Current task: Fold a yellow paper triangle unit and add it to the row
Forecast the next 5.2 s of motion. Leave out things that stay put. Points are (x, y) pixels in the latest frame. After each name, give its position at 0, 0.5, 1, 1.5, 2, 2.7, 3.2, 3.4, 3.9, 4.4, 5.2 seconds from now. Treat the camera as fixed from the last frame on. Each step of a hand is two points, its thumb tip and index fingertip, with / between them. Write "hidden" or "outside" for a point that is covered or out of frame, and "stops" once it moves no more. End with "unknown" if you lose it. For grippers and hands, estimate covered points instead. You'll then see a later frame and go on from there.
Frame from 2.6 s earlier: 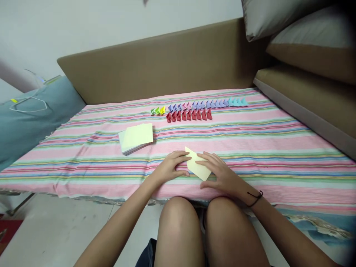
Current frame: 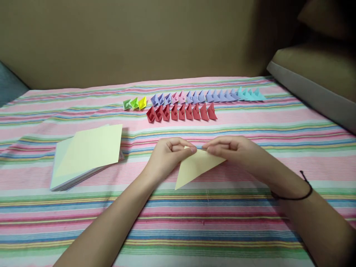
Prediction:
pale yellow folded paper: (195, 165) (201, 170) (196, 151) (196, 154) (193, 157) (191, 164) (198, 148) (201, 150) (205, 151) (198, 150) (199, 144)
left hand: (199, 149)/(195, 149) (197, 151)/(194, 152) (194, 139)/(189, 147) (195, 143)/(192, 148) (196, 143)/(194, 150) (195, 144)/(191, 154) (194, 145)/(189, 131) (203, 151)/(200, 141) (208, 152)/(208, 139) (210, 156)/(209, 135) (200, 154)/(196, 129)
right hand: (209, 148)/(206, 153) (207, 160)/(209, 166) (202, 152)/(199, 146) (199, 159)/(199, 143) (208, 143)/(205, 148) (203, 154)/(201, 155) (205, 149)/(203, 136) (204, 148)/(203, 138) (207, 149)/(203, 132) (200, 150)/(199, 131) (208, 151)/(199, 134)

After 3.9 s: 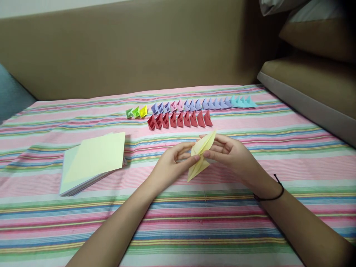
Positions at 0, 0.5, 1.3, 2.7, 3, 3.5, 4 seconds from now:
pale yellow folded paper: (201, 155) (195, 154) (196, 149) (212, 162) (216, 164) (205, 174) (193, 165)
left hand: (203, 157)/(204, 144) (205, 160)/(205, 141) (197, 159)/(192, 136) (193, 162)/(209, 146) (197, 160)/(200, 139) (202, 155)/(204, 157) (187, 145)/(188, 151)
right hand: (203, 154)/(199, 138) (197, 155)/(195, 137) (204, 156)/(195, 140) (218, 148)/(211, 144) (225, 153)/(213, 146) (216, 164)/(202, 161) (202, 167)/(191, 155)

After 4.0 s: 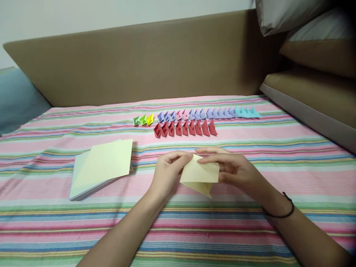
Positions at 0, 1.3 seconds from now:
pale yellow folded paper: (200, 174) (207, 191)
left hand: (194, 154)/(195, 160) (210, 205)/(212, 181)
right hand: (210, 176)/(199, 164) (212, 162)/(208, 162)

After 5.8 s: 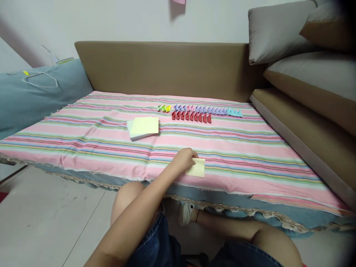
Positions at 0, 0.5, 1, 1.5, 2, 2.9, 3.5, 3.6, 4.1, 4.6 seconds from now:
pale yellow folded paper: (196, 167) (203, 166) (198, 172) (201, 173) (206, 169) (205, 174) (204, 169) (206, 170) (209, 169) (212, 174)
left hand: (193, 163)/(198, 160) (207, 157)/(204, 157) (206, 150)/(200, 158) (209, 157)/(203, 159) (211, 159)/(204, 160) (203, 166)/(202, 156) (199, 162)/(201, 160) (200, 166)/(204, 162) (202, 177)/(205, 165) (206, 166)/(206, 168)

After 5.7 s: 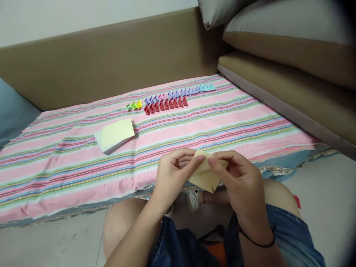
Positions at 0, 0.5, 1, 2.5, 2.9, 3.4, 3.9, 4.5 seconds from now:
pale yellow folded paper: (205, 172) (206, 174) (205, 173) (179, 144) (178, 145) (179, 148) stops
left hand: (208, 157)/(204, 159) (207, 158)/(206, 158) (202, 154)/(202, 163) (171, 130)/(175, 139) (172, 131)/(174, 140) (173, 134)/(175, 143) stops
right hand: (211, 160)/(213, 161) (210, 160)/(211, 162) (210, 159)/(212, 154) (174, 140)/(178, 134) (175, 142)/(179, 135) (176, 145)/(180, 137) (178, 144)/(182, 138) (183, 140)/(187, 132)

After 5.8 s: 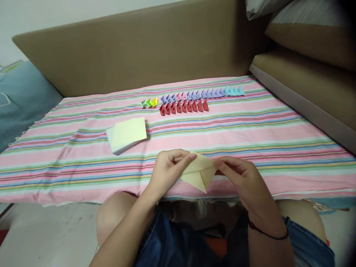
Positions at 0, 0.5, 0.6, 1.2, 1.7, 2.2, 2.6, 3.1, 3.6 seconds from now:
pale yellow folded paper: (199, 171) (200, 181) (201, 177) (205, 169) (209, 165) (210, 165) (207, 162) (206, 168) (201, 173)
left hand: (197, 156)/(195, 163) (202, 164)/(201, 169) (206, 169)/(203, 166) (205, 166)/(208, 161) (206, 164)/(203, 151) (199, 157)/(203, 152) (201, 158)/(198, 152) (195, 167)/(194, 162) (203, 162)/(200, 161)
right hand: (212, 163)/(207, 161) (199, 167)/(198, 170) (201, 164)/(199, 167) (208, 160)/(206, 160) (215, 156)/(213, 154) (216, 154)/(214, 154) (208, 160)/(208, 153) (204, 167)/(206, 156) (197, 172)/(200, 164)

